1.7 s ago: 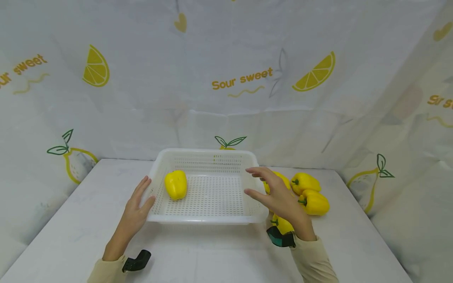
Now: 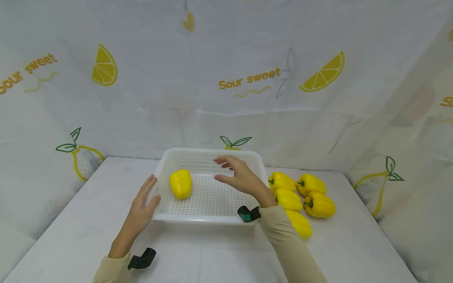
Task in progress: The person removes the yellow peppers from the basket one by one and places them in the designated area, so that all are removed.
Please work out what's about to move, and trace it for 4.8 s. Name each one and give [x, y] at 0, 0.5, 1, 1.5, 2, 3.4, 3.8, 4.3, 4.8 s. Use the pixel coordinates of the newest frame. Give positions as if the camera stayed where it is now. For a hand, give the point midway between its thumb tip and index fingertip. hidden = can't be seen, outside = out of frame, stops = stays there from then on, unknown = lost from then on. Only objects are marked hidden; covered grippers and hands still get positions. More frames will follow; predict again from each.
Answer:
yellow bell pepper: [181, 184] [181, 184] [181, 184] [181, 184] [181, 184] [179, 189] [179, 190] stops
right hand: [220, 170] [211, 168] [205, 168] [196, 172] [192, 175] [189, 183] [187, 184] [188, 188] [187, 188]

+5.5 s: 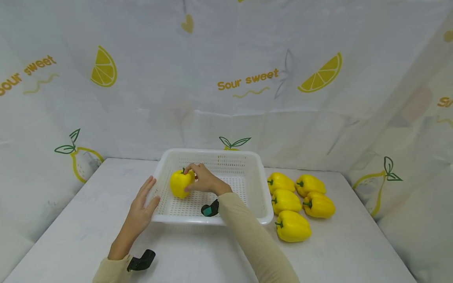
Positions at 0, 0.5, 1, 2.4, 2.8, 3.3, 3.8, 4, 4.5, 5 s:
yellow bell pepper: [182, 184] [183, 183] [185, 184] [187, 182] [186, 179] [186, 176] [192, 174] [195, 173] [202, 176] [211, 179]
right hand: [189, 183] [189, 182] [189, 184] [186, 184] [186, 180] [187, 179] [193, 176] [196, 176] [203, 177] [213, 180]

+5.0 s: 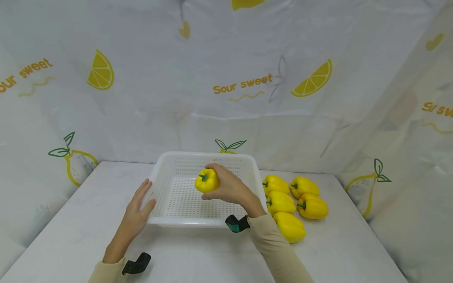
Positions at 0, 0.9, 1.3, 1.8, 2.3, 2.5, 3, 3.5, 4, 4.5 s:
yellow bell pepper: [207, 181] [225, 187] [233, 191] [246, 198] [255, 203] [261, 203] [275, 206] [284, 207] [298, 207] [311, 209]
right hand: [209, 182] [226, 188] [235, 192] [248, 198] [257, 203] [263, 205] [277, 208] [287, 209] [300, 208] [315, 209]

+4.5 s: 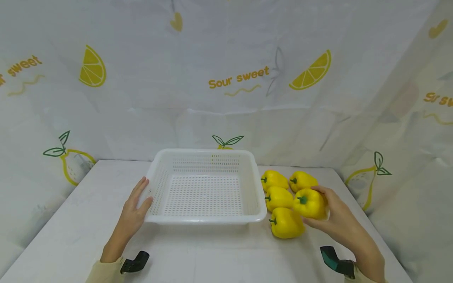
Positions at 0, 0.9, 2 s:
yellow bell pepper: [310, 204] [319, 212] [322, 223]
right hand: [314, 205] [322, 213] [325, 222]

